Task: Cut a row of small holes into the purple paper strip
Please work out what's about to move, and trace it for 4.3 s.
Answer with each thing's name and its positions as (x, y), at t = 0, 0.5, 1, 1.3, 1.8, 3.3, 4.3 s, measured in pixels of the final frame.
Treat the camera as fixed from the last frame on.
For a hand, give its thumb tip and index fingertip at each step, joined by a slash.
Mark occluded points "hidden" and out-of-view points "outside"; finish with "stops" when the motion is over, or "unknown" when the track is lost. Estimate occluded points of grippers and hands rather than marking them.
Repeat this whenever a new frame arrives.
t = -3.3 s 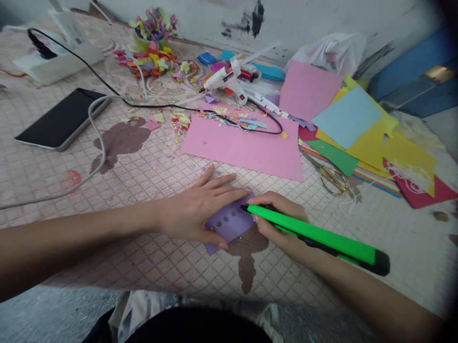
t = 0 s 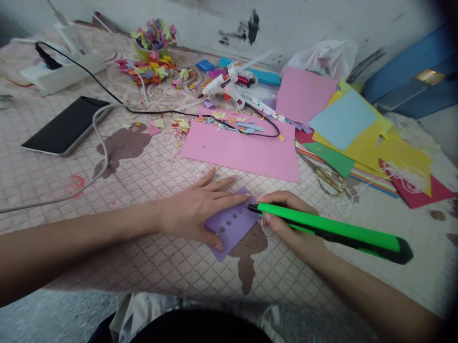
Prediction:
green utility knife: (331, 231) (319, 231) (325, 231) (333, 213) (318, 200) (314, 228) (306, 209)
left hand: (225, 250)/(250, 198) (223, 236)/(248, 197) (226, 242)/(250, 195) (220, 235)/(250, 193) (220, 237)/(251, 191) (237, 230)/(240, 192) (223, 238)/(243, 185)
right hand: (265, 212)/(260, 205) (259, 214)/(253, 207) (262, 211)/(256, 206) (272, 206)/(267, 198) (271, 199)/(271, 190) (260, 215)/(252, 202) (257, 206)/(249, 194)

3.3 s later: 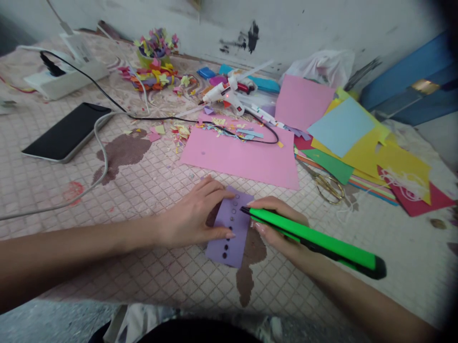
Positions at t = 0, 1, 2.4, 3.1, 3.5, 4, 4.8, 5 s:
green utility knife: (313, 239) (305, 219) (309, 212) (310, 224) (310, 227) stops
left hand: (236, 239)/(239, 200) (222, 247)/(243, 193) (231, 229)/(242, 188) (227, 227)/(242, 189) (228, 227)/(241, 190) stops
right hand: (259, 224)/(251, 210) (256, 214)/(248, 202) (261, 214)/(256, 205) (257, 213)/(250, 206) stops

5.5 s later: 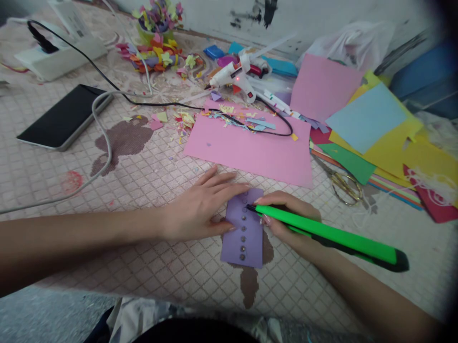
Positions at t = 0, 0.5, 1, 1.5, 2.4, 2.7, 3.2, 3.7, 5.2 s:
green utility knife: (328, 235) (326, 236) (328, 215) (337, 238) (330, 244) (329, 249) (331, 230) (327, 238) (325, 227)
left hand: (233, 226)/(249, 190) (232, 225)/(249, 190) (232, 226)/(251, 190) (234, 223)/(249, 193) (230, 223)/(249, 196) (231, 223)/(249, 197) (231, 224)/(248, 197) (231, 223)/(248, 201) (230, 223)/(247, 201)
right hand: (266, 214)/(258, 206) (262, 215)/(254, 207) (269, 205)/(266, 195) (268, 216)/(261, 208) (265, 217)/(257, 208) (262, 220)/(252, 212) (266, 214)/(260, 206) stops

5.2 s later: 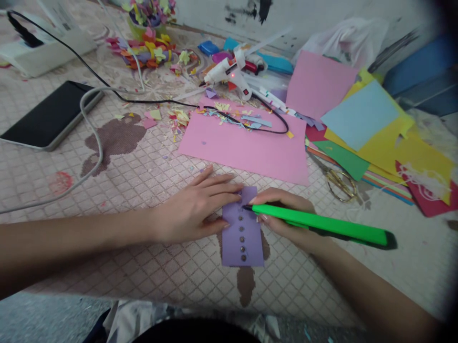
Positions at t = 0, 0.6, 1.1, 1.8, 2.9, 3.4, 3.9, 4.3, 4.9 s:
green utility knife: (320, 224) (324, 236) (318, 248) (329, 241) (321, 248) (326, 243) (325, 249) (328, 241) (326, 243)
left hand: (226, 222)/(243, 200) (228, 223)/(244, 199) (227, 222)/(243, 200) (228, 231)/(250, 199) (233, 237)/(244, 202) (233, 236)/(245, 201) (233, 237)/(244, 202) (234, 237)/(244, 202) (231, 231)/(232, 215)
right hand: (262, 212)/(254, 207) (260, 214)/(252, 207) (259, 217)/(247, 210) stops

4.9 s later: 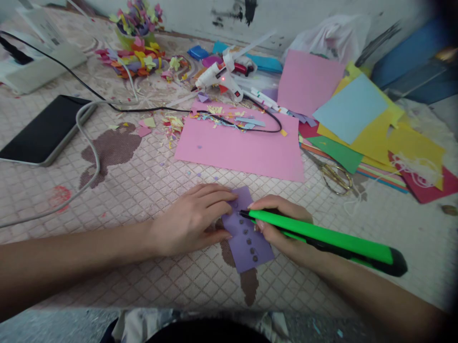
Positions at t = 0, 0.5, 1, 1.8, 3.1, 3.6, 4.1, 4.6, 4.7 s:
left hand: (231, 232)/(232, 216) (231, 233)/(233, 215) (232, 232)/(235, 208) (232, 234)/(240, 203) (231, 234)/(242, 202) stops

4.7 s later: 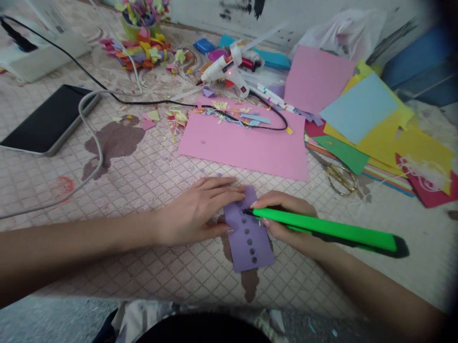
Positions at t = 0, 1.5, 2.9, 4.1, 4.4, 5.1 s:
green utility knife: (326, 230) (336, 228) (340, 237) (338, 245) stops
left hand: (231, 228)/(247, 200) (224, 222)/(252, 197) (240, 233)/(258, 197) (242, 239)/(256, 196) stops

